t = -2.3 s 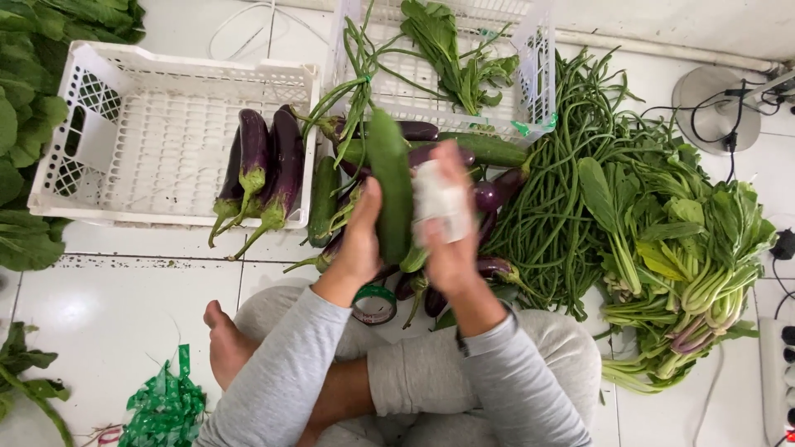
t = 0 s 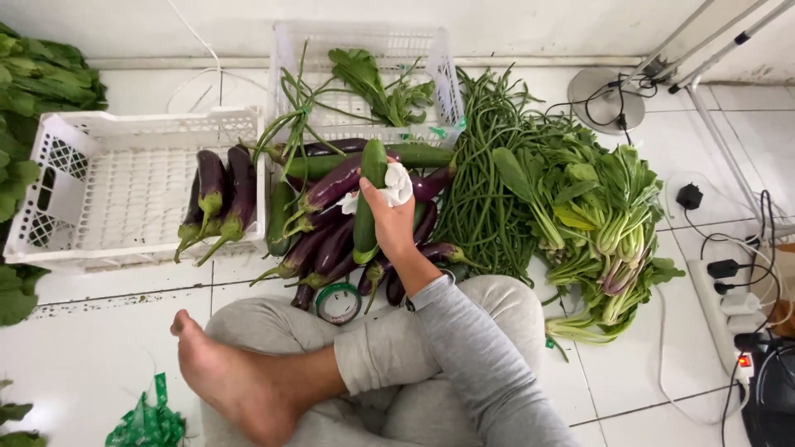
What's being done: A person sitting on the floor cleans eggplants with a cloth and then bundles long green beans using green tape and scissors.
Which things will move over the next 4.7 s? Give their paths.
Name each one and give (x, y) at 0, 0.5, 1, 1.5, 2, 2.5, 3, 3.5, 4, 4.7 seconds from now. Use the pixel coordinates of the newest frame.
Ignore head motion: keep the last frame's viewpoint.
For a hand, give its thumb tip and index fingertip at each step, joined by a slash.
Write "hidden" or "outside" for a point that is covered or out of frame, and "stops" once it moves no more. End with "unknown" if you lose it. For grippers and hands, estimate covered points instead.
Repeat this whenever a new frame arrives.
short green cucumber: (374, 171) (376, 173) (387, 168) (384, 164) (375, 186) (341, 159) (365, 173) (377, 176) (361, 161) (363, 169)
white cloth: (395, 186) (398, 185) (408, 180) (419, 166) (401, 159) (364, 174) (416, 167) (410, 157) (363, 176) (381, 174)
right hand: (367, 182)/(384, 157) (372, 184)/(388, 159) (380, 178)/(393, 157) (398, 161)/(407, 133) (390, 155)/(419, 115) (379, 162)/(372, 123) (446, 152)/(436, 125) (417, 144)/(417, 112) (360, 167)/(376, 122) (376, 168)/(396, 124)

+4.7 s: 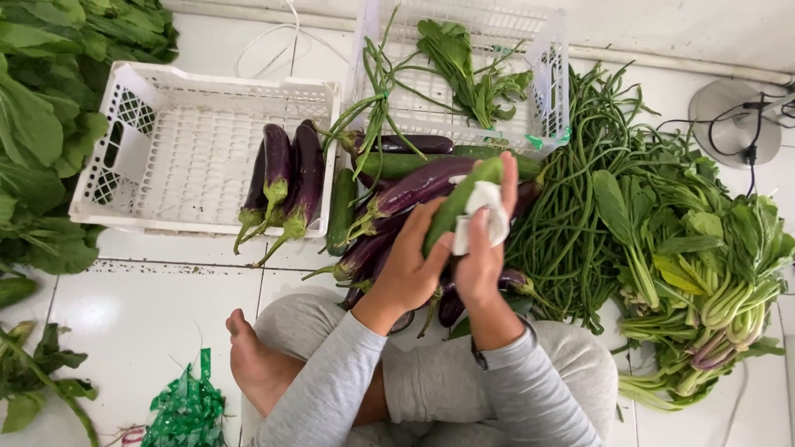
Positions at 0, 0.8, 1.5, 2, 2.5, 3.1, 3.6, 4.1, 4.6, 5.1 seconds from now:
short green cucumber: (462, 204) (469, 213) (462, 220) (434, 216) (480, 252) (454, 233) (472, 224) (458, 225) (480, 238) (462, 237)
white cloth: (484, 216) (490, 220) (493, 221) (473, 240) (526, 213) (482, 233) (492, 229) (497, 243) (536, 216) (529, 206)
left hand: (453, 233)/(458, 199) (460, 244)/(463, 201) (457, 250)/(460, 204) (427, 230)/(425, 196) (486, 285)/(472, 231) (473, 273)/(465, 226) (466, 263)/(459, 212) (430, 236)/(451, 222) (479, 276)/(464, 238) (457, 270)/(454, 222)
right hand: (481, 210)/(515, 157) (477, 216)/(538, 168) (498, 210)/(520, 163) (480, 230)/(491, 222) (547, 219)/(551, 185) (496, 230)/(506, 183) (505, 219)/(497, 190) (490, 240)/(499, 206) (539, 225)/(554, 177) (539, 211)/(549, 178)

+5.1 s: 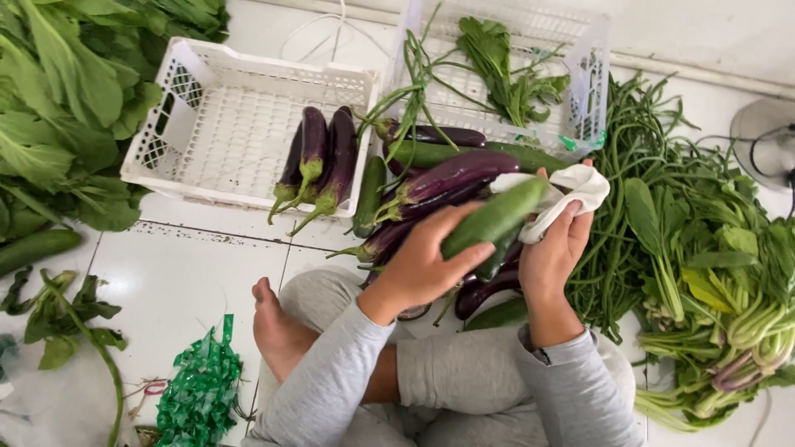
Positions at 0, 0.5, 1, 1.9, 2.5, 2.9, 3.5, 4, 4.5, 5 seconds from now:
short green cucumber: (494, 219) (229, 133) (237, 143) (275, 159) stops
white cloth: (563, 196) (505, 207) (495, 205) (515, 200) (506, 261) (513, 284) (534, 283) (562, 240) (554, 244) (554, 244)
green tape roll: (414, 309) (414, 309) (414, 309) (414, 309) (414, 309) (433, 301) (445, 290) (459, 277) (468, 235) (410, 245)
left hand: (489, 248)/(488, 205) (244, 150)/(219, 129) (234, 158)/(224, 138) outside (500, 232)/(506, 223) (426, 290)/(433, 284) (415, 296)/(418, 295) (458, 292)/(450, 286) (467, 245)/(457, 241) (416, 257)/(405, 247)
right hand: (573, 201)/(586, 170) (514, 202)/(520, 170) (489, 196)/(499, 168) (521, 218)/(509, 197) (552, 245)/(539, 236) (542, 262)/(531, 265) (554, 245)/(543, 251) (603, 227)/(596, 218) (548, 286)/(542, 274) outside/(728, 436)

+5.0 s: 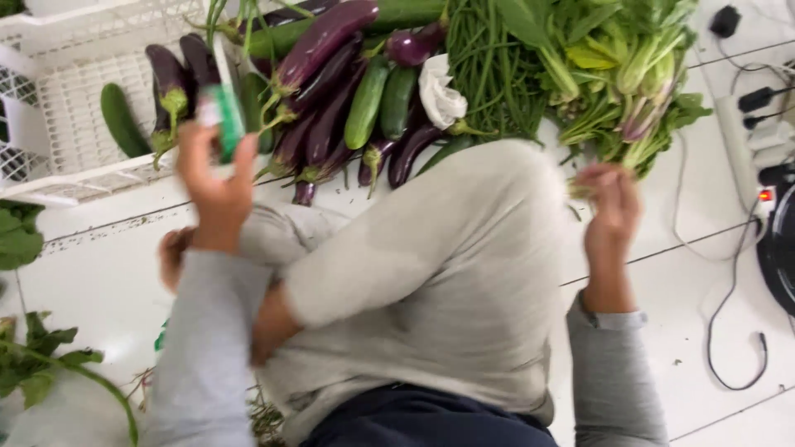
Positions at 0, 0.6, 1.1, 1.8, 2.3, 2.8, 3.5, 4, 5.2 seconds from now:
green tape roll: (221, 122) (125, 213) (307, 90) (343, 75) (336, 51) (378, 93) (382, 90) (377, 86) (306, 73)
orange and black scissors: hidden (460, 171) (447, 168) (476, 176) (623, 132) (464, 231) (457, 268) stops
leafy green with long pale stems: (540, 43) (540, 43) (540, 43) (540, 43) (540, 43) (540, 43) (506, 21) outside outside
left hand: (248, 138)/(227, 131) (176, 218)/(155, 229) (362, 138)/(331, 128) (377, 94)/(353, 97) (371, 91)/(347, 73) (406, 132)/(390, 117) (407, 127)/(396, 115) (400, 121)/(391, 118) (331, 88)/(318, 74)
right hand: (598, 182)/(589, 174) (484, 201)/(481, 189) (445, 184)/(456, 164) (483, 176)/(485, 174) (641, 123)/(676, 98) (469, 200)/(452, 189) (460, 43)/(486, 37) (448, 33)/(457, 33) outside

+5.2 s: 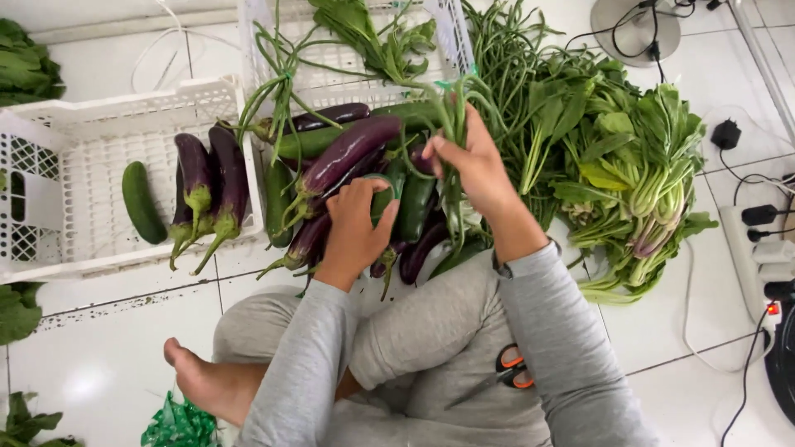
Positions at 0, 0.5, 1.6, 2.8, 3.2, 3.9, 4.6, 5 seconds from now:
green tape roll: (380, 199) (356, 197) (356, 197) (353, 228) (373, 209) (357, 188) (367, 200) (375, 190)
bunch of long green beans: (452, 155) (403, 173) (444, 198) (279, 198) (307, 207) (305, 201) stops
left hand: (398, 208)/(387, 194) (396, 215)/(390, 184) (417, 257)/(412, 223) (291, 173)/(308, 188) (322, 185)/(344, 189) (339, 191)/(332, 162) (340, 185)/(342, 182) (340, 185)/(339, 184)
right hand: (438, 141)/(446, 103) (429, 149)/(403, 125) (483, 144)/(454, 147) (365, 232)/(366, 224) (411, 223)/(385, 197) (389, 216)/(374, 197) (397, 236)/(383, 179) (397, 231)/(389, 175)

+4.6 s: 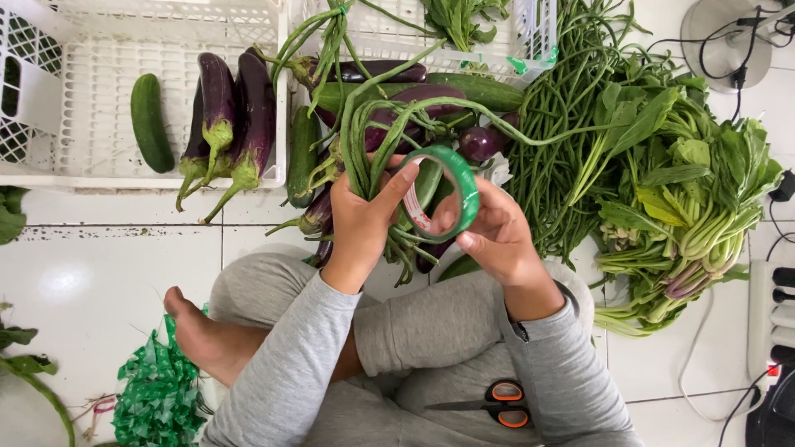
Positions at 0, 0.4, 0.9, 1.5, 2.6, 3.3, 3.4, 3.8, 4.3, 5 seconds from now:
green tape roll: (436, 194) (444, 183) (493, 182) (456, 198) (437, 182) (444, 193) (443, 196) (442, 206) (440, 209) (436, 214)
bunch of long green beans: (361, 174) (361, 175) (385, 186) (395, 200) (378, 194) (392, 194) (394, 196) (401, 201) (404, 203) (397, 194)
left hand: (406, 168)/(404, 164) (404, 168)/(400, 165) (441, 202)/(433, 177) (449, 236)/(430, 228) (426, 209)/(426, 194) (433, 214)/(431, 199) (434, 220)/(433, 206) (438, 228)/(431, 226) (447, 226)/(420, 240) (431, 212)/(398, 235)
right hand: (456, 239)/(455, 172) (452, 231)/(456, 167) (505, 195)/(516, 184) (467, 184)/(472, 169) (444, 221)/(450, 173) (458, 204)/(468, 177) (456, 205)/(465, 184) (456, 208)/(460, 199) (458, 202)/(458, 200) (452, 210)/(446, 195)

